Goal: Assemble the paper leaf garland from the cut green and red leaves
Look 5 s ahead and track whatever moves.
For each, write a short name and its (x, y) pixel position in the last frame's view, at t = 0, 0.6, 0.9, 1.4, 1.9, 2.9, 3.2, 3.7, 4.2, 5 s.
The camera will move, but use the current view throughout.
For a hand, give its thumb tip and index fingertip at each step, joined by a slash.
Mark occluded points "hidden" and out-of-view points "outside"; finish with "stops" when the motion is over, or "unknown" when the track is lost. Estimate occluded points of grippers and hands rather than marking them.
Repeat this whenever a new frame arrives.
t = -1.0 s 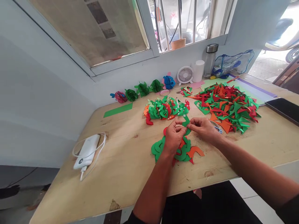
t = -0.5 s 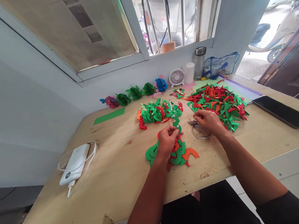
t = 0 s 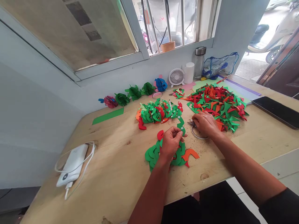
curved green paper leaf strip: (181, 125) (194, 126) (197, 128) (198, 132) (195, 132) (173, 123) (175, 122) (177, 123) stops
left hand: (184, 132)/(182, 134) (190, 136)/(191, 138) (191, 137)/(193, 140) (192, 136)/(196, 129) (192, 136)/(196, 133) (173, 126)/(167, 120) (176, 126)/(177, 124) (179, 127)/(180, 125) (178, 127)/(180, 128) (180, 130)/(181, 130)
right hand: (194, 120)/(193, 121) (193, 121)/(193, 122) (193, 122)/(193, 123) (192, 121)/(192, 123) (193, 120)/(192, 123) (183, 122)/(184, 125) (183, 123)/(183, 125) (181, 123)/(182, 126) (181, 124)/(181, 127) (181, 126)/(183, 130)

